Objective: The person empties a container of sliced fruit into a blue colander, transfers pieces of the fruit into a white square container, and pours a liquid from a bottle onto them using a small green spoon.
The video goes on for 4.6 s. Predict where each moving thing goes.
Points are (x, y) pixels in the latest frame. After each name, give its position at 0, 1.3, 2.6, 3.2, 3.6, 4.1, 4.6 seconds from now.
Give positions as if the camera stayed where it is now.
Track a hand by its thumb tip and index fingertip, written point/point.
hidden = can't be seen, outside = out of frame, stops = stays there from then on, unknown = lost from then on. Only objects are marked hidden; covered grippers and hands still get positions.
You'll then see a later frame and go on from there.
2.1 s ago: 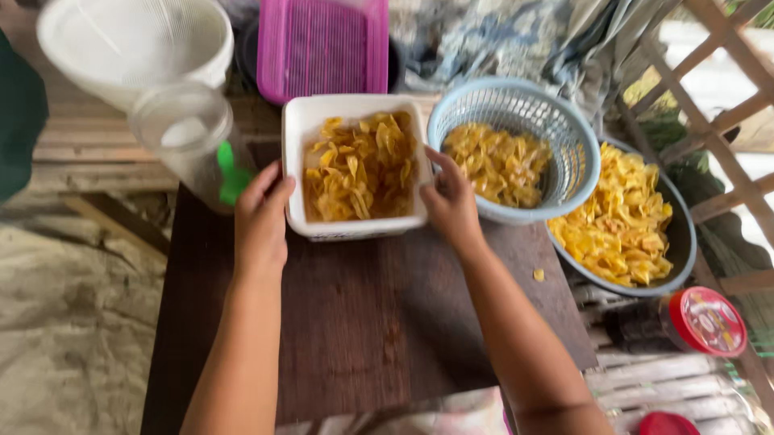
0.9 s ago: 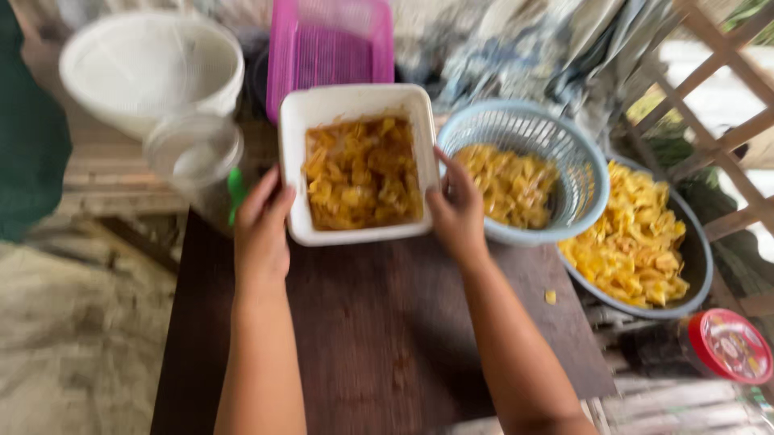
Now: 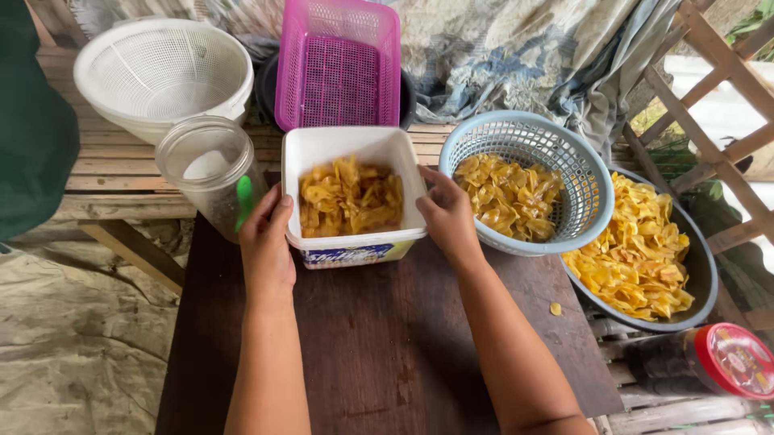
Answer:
white square plastic container: (353, 193) (364, 162) (364, 160) (368, 168) (366, 173) (371, 186) (365, 176)
left hand: (287, 196)/(282, 175) (292, 189)/(287, 167) (295, 190)/(293, 170) (303, 197)/(300, 177) (297, 199)/(295, 183) (304, 208)/(302, 189) (298, 205)/(296, 185)
right hand: (422, 195)/(425, 158) (443, 190)/(448, 146) (435, 187)/(439, 150) (439, 196)/(442, 158) (435, 198)/(438, 160) (443, 205)/(446, 166) (437, 206)/(441, 167)

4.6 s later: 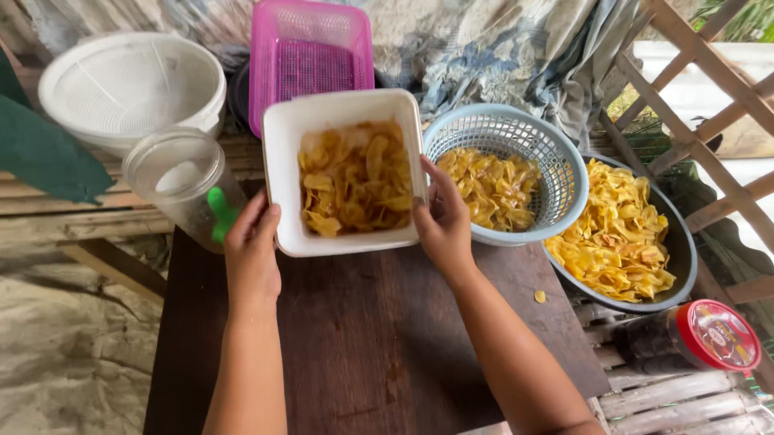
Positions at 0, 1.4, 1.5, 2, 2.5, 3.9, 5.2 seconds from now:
white square plastic container: (345, 173) (351, 173) (348, 153) (345, 174) (345, 174) (349, 183) (353, 178)
left hand: (279, 205)/(276, 185) (279, 189)/(280, 168) (280, 190)/(279, 168) (278, 207)/(274, 188) (277, 212)/(274, 192) (280, 208)/(281, 188) (287, 204)/(286, 186)
right hand: (417, 198)/(419, 160) (423, 189)/(424, 147) (422, 185)/(426, 142) (419, 193)/(421, 153) stops

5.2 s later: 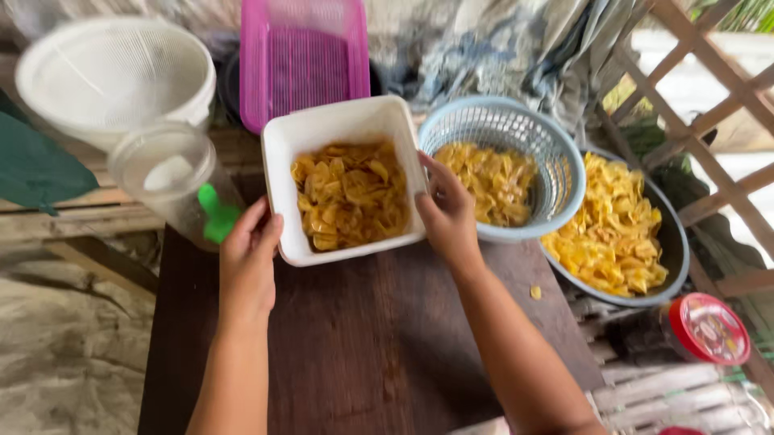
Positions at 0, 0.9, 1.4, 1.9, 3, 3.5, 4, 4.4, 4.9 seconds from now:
white square plastic container: (346, 180) (336, 197) (342, 187) (346, 181) (349, 191) (348, 202) (340, 211) (342, 200) (342, 179)
left hand: (279, 207)/(278, 188) (267, 228)/(264, 205) (273, 218)/(271, 196) (279, 212)/(276, 189) (283, 213)/(281, 190) (281, 225)/(279, 202) (276, 235)/(273, 209) (275, 233)/(270, 207) (277, 220)/(272, 193)
right hand: (419, 198)/(419, 157) (410, 213)/(409, 167) (419, 209)/(417, 158) (422, 202)/(422, 155) (422, 214)/(423, 171) (419, 221)/(420, 181) (415, 227)/(415, 186) (416, 219)/(417, 179) (417, 201)/(418, 160)

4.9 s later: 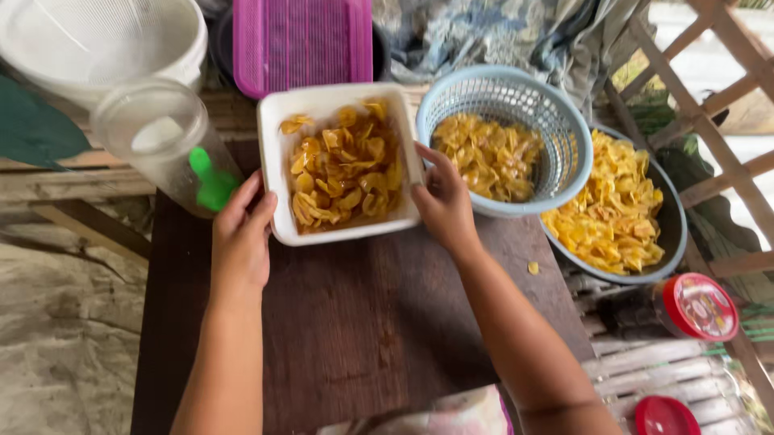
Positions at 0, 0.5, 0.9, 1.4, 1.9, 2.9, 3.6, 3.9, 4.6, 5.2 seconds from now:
white square plastic container: (341, 163) (343, 152) (349, 175) (346, 181) (346, 192) (347, 173) (348, 171) (350, 176) (342, 175) (345, 192)
left hand: (273, 204)/(268, 176) (272, 193)/(265, 163) (277, 201)/(274, 174) (275, 210)/(270, 184) (277, 218)/(273, 190) (273, 204)/(272, 175) (278, 203)/(275, 175) (280, 205)/(278, 177) (275, 216)/(270, 188) (279, 223)/(273, 194)
right hand: (418, 188)/(420, 145) (423, 185)/(428, 142) (422, 194)/(425, 153) (419, 201)/(423, 161) (419, 208)/(423, 168) (421, 196)/(423, 152) (425, 193)/(426, 150) (425, 199)/(427, 155) (420, 190)/(417, 147) (423, 209)/(423, 166)

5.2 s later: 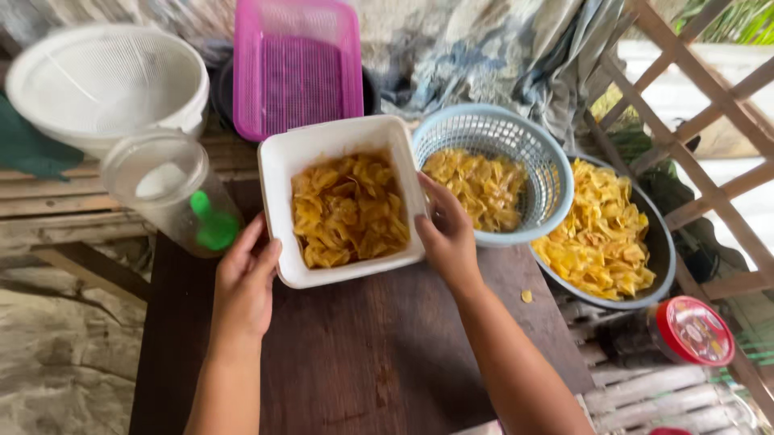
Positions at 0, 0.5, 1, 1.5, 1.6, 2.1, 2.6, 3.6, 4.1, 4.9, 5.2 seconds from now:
white square plastic container: (343, 201) (338, 189) (343, 183) (346, 178) (345, 168) (340, 182) (345, 195) (343, 178) (341, 161) (339, 167) (341, 170)
left hand: (278, 231)/(273, 202) (272, 223)/(267, 194) (276, 210)/(273, 182) (279, 205)/(276, 177) (280, 208)/(276, 179) (277, 218)/(274, 190) (281, 232)/(276, 203) (275, 220)/(269, 190) (270, 199)/(266, 168) (275, 206)/(271, 177) (272, 206)/(269, 180)
right hand: (419, 218)/(419, 176) (416, 213)/(416, 166) (419, 203)/(421, 161) (421, 201)/(425, 159) (422, 198)/(426, 154) (416, 207)/(420, 165) (419, 216)/(422, 177) (418, 201)/(420, 160) (417, 183)/(422, 141) (415, 188)/(416, 149) (416, 192)/(417, 153)

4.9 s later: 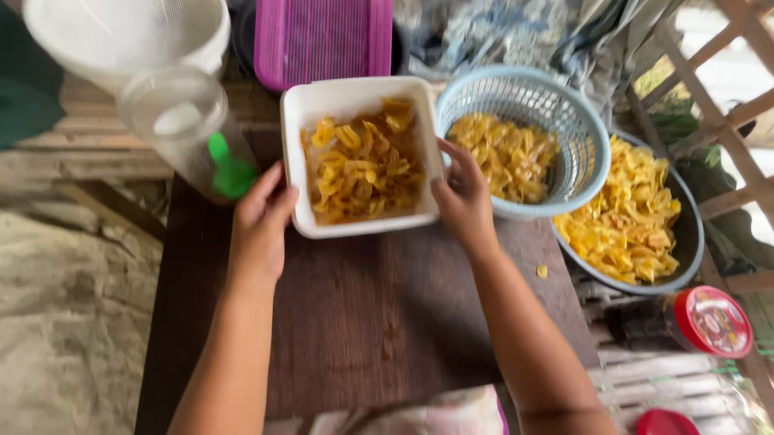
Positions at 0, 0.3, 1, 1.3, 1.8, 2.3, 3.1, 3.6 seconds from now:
white square plastic container: (362, 157) (363, 160) (362, 180) (362, 184) (366, 180) (363, 175) (366, 164) (363, 168)
left hand: (297, 195)/(293, 165) (294, 195)/(291, 168) (297, 222)/(290, 192) (297, 223)/(293, 194) (298, 220)/(292, 191) (294, 210)/(291, 179) (294, 197)/(289, 167) (295, 197)/(292, 167)
right hand: (438, 182)/(441, 141) (438, 186)/(441, 145) (437, 206)/(441, 166) (439, 207)/(441, 168) (442, 205)/(443, 163) (440, 197)/(442, 155) stops

